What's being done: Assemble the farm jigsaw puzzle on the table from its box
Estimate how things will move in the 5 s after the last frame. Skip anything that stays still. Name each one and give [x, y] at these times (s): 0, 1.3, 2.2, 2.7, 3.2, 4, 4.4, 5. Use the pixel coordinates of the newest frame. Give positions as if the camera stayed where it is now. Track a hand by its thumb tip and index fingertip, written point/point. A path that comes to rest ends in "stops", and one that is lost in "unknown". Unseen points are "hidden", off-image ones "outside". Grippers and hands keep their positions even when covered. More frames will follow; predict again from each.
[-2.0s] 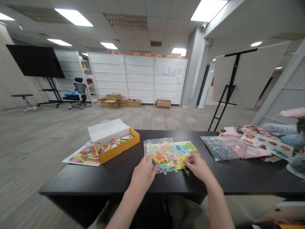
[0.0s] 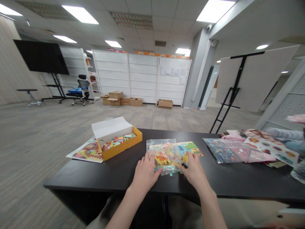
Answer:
clear plastic bag of puzzle pieces: [163, 156] [164, 155] [159, 147] stops
yellow and teal jigsaw piece: [182, 167] [182, 167] [182, 167] [182, 166] [182, 165] [181, 164] [189, 165] [193, 166]
left hand: [159, 167]/[155, 157] [165, 173]/[166, 165] [162, 159]/[160, 155] [164, 162]/[166, 160] [172, 175]/[173, 172] [171, 177]/[170, 174] [168, 177]/[165, 173] [165, 176]/[161, 171]
right hand: [182, 164]/[185, 154] [190, 164]/[190, 168] [182, 173]/[183, 169] [181, 171]/[182, 166] [180, 169]/[178, 168] [184, 162]/[184, 163] [191, 162]/[190, 163] [172, 165]/[174, 168]

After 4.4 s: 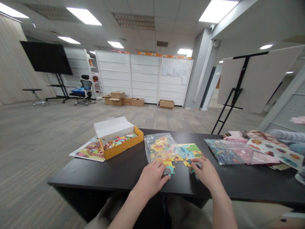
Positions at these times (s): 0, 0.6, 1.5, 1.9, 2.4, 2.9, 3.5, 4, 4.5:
yellow, teal and gray jigsaw piece: [169, 168] [168, 168] [192, 166] [190, 168] [191, 168] [191, 168] [191, 168] hidden hidden
orange, teal and gray jigsaw piece: hidden hidden [159, 169] [157, 169] [158, 170] [158, 169] [158, 168] [192, 166] [187, 167]
left hand: [168, 177]/[166, 173] [166, 177]/[162, 171] [162, 177]/[161, 170] [156, 176]/[155, 171] [158, 177]/[156, 171] [158, 177]/[158, 167] [157, 177]/[158, 165] [158, 168]/[158, 165] [156, 162]/[158, 156]
right hand: [192, 163]/[191, 164] [173, 166]/[175, 169] [195, 162]/[195, 161] [195, 163]/[194, 161] [163, 174]/[165, 170] [164, 176]/[165, 171] [164, 173]/[161, 173] [194, 166]/[198, 164] [187, 168]/[190, 163]

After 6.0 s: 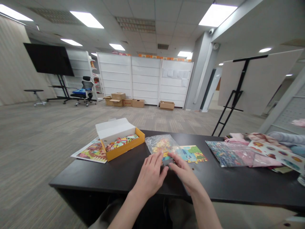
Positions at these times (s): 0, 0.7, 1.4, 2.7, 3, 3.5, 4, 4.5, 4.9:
large assembled jigsaw section: [182, 155] [182, 155] [182, 154] [184, 164] stops
left hand: [166, 167]/[165, 154] [163, 167]/[163, 153] [155, 165]/[163, 156] [158, 157]/[160, 155] [162, 176]/[163, 169] [159, 175]/[162, 167] stops
right hand: [169, 163]/[168, 154] [160, 152]/[158, 146] [188, 162]/[182, 161] [174, 173]/[178, 171] [167, 174]/[167, 168] [165, 176]/[164, 168] [165, 173]/[163, 167] [165, 172]/[160, 166] [165, 172]/[159, 167]

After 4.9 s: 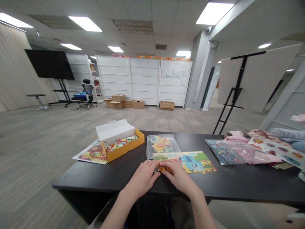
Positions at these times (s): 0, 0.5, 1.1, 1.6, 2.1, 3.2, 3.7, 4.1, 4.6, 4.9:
orange and dark brown jigsaw piece: [158, 169] [156, 168] [141, 168] [139, 167] [137, 167] [137, 167] hidden hidden hidden hidden
green and cream jigsaw corner piece: [160, 157] [159, 158] [160, 160] [159, 160] [159, 166] [159, 165] [143, 166] [141, 167] stops
orange and yellow jigsaw piece: [169, 170] [168, 171] [169, 171] [169, 170] [173, 175] [174, 175] [173, 175] stops
left hand: [159, 173]/[161, 165] [156, 172]/[160, 164] [145, 167]/[144, 165] [156, 168]/[157, 165] [160, 171]/[161, 165] [159, 170]/[161, 162] [142, 169]/[143, 162] [142, 170]/[145, 165] [172, 183]/[171, 171] [171, 178]/[172, 172]
right hand: [164, 171]/[159, 166] [162, 175]/[158, 170] [171, 169]/[169, 167] [165, 170]/[164, 161] [170, 180]/[168, 167] [170, 181]/[168, 169] [168, 179]/[167, 167] [166, 172]/[164, 165] [179, 167]/[171, 169] [178, 172]/[171, 169]

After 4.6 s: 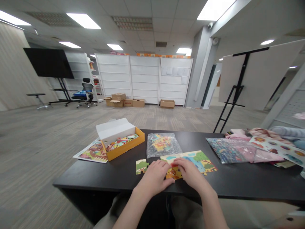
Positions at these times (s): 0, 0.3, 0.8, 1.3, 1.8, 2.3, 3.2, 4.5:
orange and yellow jigsaw piece: [173, 173] [172, 173] [172, 170] [165, 168] [142, 167] [139, 166] [139, 166] hidden
cream, green and blue jigsaw piece: [167, 159] [167, 159] [167, 159] [167, 159] [167, 159] [169, 163] [168, 165] [141, 165]
left hand: [173, 181]/[172, 170] [172, 177]/[172, 170] [173, 177]/[172, 166] [164, 175]/[167, 163] [142, 170]/[145, 165] [166, 176]/[167, 168] [164, 171]/[167, 161] [164, 178]/[163, 171]
right hand: [179, 166]/[172, 168] [179, 171]/[171, 168] [180, 171]/[171, 163] [177, 169]/[172, 162] [177, 170]/[175, 168] [178, 176]/[174, 170] [177, 172]/[174, 168] [179, 164]/[171, 162]

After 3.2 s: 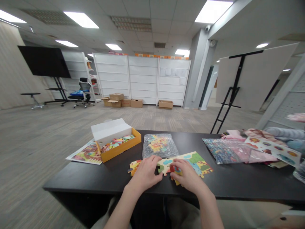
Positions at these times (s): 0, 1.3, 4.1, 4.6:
large assembled jigsaw section: [187, 165] [183, 165] [180, 166] [180, 166]
cream, green and blue jigsaw piece: [163, 166] [137, 167] stops
left hand: [160, 172]/[163, 163] [159, 179]/[159, 172] unknown
right hand: [173, 174]/[170, 169] [175, 166]/[167, 163] [177, 168]/[174, 167] [177, 168]/[174, 167]

